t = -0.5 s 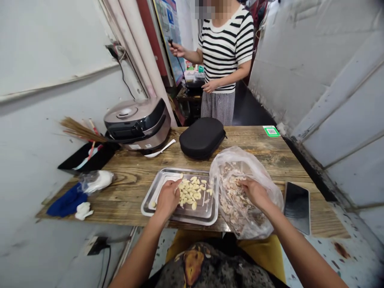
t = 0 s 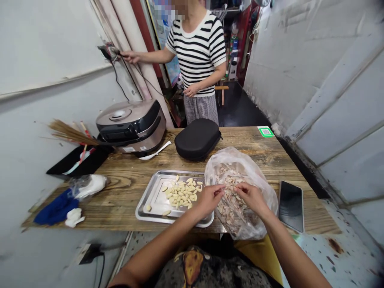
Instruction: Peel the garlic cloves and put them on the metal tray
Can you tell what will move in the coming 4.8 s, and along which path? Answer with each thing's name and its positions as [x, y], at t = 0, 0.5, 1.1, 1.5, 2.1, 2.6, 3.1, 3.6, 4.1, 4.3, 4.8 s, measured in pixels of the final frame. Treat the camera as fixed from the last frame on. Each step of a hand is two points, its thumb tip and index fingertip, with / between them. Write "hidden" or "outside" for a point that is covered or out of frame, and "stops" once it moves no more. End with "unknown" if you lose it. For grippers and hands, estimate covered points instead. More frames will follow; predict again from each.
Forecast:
garlic clove with skin: [232, 188] [237, 190] [238, 189] [238, 191] [237, 191] [241, 194] [248, 192] [243, 194] [245, 196] stops
left hand: [223, 193]/[227, 187] [237, 188]/[237, 190] [238, 188]/[237, 188] [236, 192]/[240, 193] [235, 194]/[238, 199] [239, 196]/[240, 198] [233, 190]/[234, 190] [242, 194]/[245, 193] stops
right hand: [236, 188]/[236, 192] [244, 190]/[241, 193] [243, 194]/[239, 187] [241, 197]/[236, 189] [241, 199]/[236, 191] [241, 200]/[238, 191] [249, 194]/[243, 187] [246, 197]/[243, 194] [247, 199]/[244, 199] [247, 199]/[244, 199] [244, 198]/[241, 198]

